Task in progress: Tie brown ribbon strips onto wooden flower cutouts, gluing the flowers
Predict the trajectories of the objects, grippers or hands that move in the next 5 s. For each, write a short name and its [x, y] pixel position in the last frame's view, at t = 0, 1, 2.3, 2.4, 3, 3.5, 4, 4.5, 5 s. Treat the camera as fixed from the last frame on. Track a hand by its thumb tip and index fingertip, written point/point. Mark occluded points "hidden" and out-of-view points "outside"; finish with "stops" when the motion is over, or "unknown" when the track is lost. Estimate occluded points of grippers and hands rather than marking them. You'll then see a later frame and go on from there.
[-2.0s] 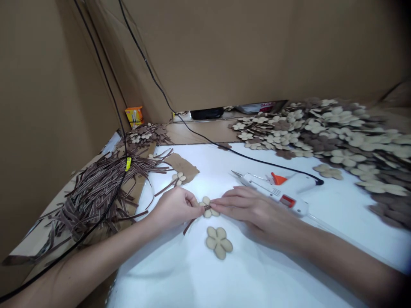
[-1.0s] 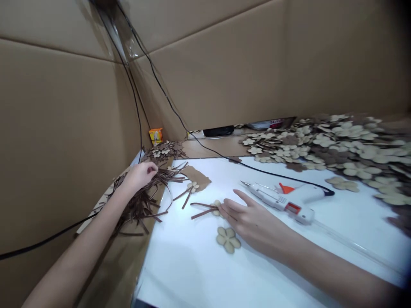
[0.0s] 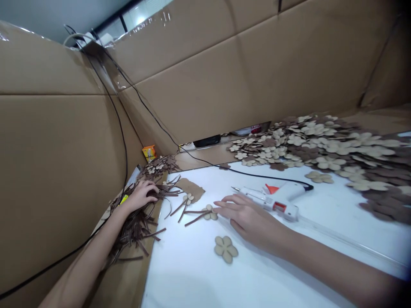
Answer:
brown ribbon strips (pair): hidden [173, 182] [225, 216] [223, 216] [219, 217] stops
left hand: [156, 197]/[158, 195] [181, 178]/[179, 189] [234, 219]/[236, 229] [233, 219]/[234, 229] [229, 219]/[227, 228] [228, 218]/[224, 226] [229, 217]/[223, 226] [227, 219]/[225, 228] [224, 216]/[224, 220]
right hand: [236, 215]/[212, 211] [227, 199]/[215, 194] [223, 200]/[236, 223] [223, 199]/[236, 223] [222, 201]/[227, 214] [219, 205]/[223, 213] [223, 200]/[230, 216] [221, 203]/[226, 215] [221, 205]/[225, 218]

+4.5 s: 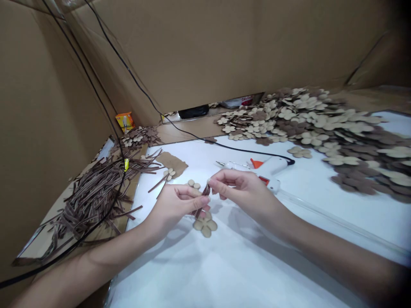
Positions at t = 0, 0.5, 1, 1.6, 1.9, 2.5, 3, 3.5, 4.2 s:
brown ribbon strips (pair): [203, 198] [204, 196] [204, 198] [203, 200] [203, 201] [203, 201] [201, 202] [203, 202] [200, 205]
left hand: [213, 197]/[208, 205] [209, 194]/[208, 197] [208, 195]/[206, 203] [211, 197]/[209, 209] [212, 198]/[212, 210] [210, 198]/[210, 208] [210, 198]/[211, 209] [213, 201]/[213, 204] [211, 197]/[208, 200]

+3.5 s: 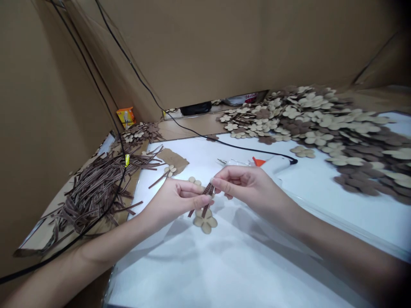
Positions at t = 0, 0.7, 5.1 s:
brown ribbon strips (pair): [205, 198] [201, 202] [172, 248]
left hand: [215, 198]/[214, 201] [213, 194]/[210, 196] [183, 233]/[184, 231]

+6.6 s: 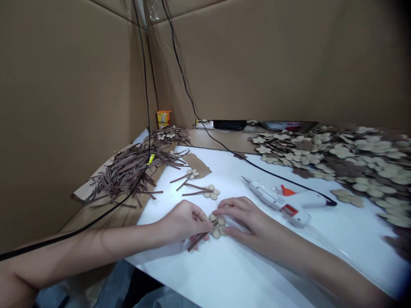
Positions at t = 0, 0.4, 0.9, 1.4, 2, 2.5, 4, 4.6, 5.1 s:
brown ribbon strips (pair): [201, 235] [197, 235] [193, 241] [199, 238] [207, 240] [207, 242] [215, 246] [213, 244] [212, 244]
left hand: [224, 228]/[210, 233] [214, 223]/[204, 232] [212, 230]/[201, 239] [216, 229]/[204, 234] [225, 228]/[215, 237] [222, 229]/[215, 239] [217, 235]/[212, 243] [219, 236]/[212, 239] [218, 236]/[211, 237]
right hand: [223, 226]/[214, 215] [219, 233]/[222, 226] [225, 229]/[218, 224] [230, 233]/[216, 216] [220, 219]/[224, 229] [222, 218]/[224, 228] [222, 220]/[222, 227] [221, 219]/[222, 216] [220, 218]/[220, 212]

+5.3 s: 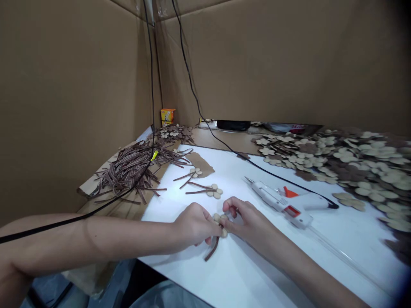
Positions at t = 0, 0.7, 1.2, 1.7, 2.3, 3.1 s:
brown ribbon strips (pair): [215, 240] [216, 240] [216, 238] [215, 239] [208, 235] [215, 212]
beige five-petal wooden flower cutout: [220, 224] [221, 224] [221, 222] [220, 223] [222, 224] [227, 209]
left hand: [222, 233]/[215, 235] [227, 235]/[213, 237] [225, 235]/[213, 236] [226, 236]/[214, 235] [215, 230]/[212, 233] [220, 207]/[212, 217]
right hand: [223, 217]/[224, 214] [220, 216]/[222, 214] [221, 216]/[219, 212] [219, 214]/[218, 209] [221, 217]/[225, 215] [228, 204]/[232, 196]

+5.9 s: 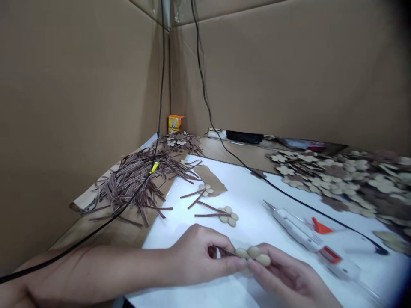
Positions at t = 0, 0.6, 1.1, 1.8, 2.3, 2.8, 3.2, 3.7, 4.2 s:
brown ribbon strips (pair): [228, 253] [222, 248] [221, 247] [228, 254] [226, 278] [231, 294] [236, 284] [238, 297] [240, 292]
beige five-petal wooden flower cutout: [251, 258] [248, 252] [246, 251] [248, 252] [243, 260] [241, 265] [243, 258] [242, 263] [240, 261]
left hand: [242, 263]/[227, 269] [241, 255]/[229, 265] [240, 252]/[229, 265] [234, 254]/[225, 274] [243, 262]/[230, 262] [236, 268]/[225, 268] [241, 262]/[231, 267] [237, 270]/[226, 271] [237, 268]/[223, 268]
right hand: [243, 252]/[249, 266] [244, 249]/[257, 268] [245, 246]/[246, 262] [247, 247]/[247, 260] [243, 259]/[251, 274] [241, 263]/[244, 276] [244, 257]/[244, 267] [243, 267]/[247, 276] [244, 265]/[243, 274]

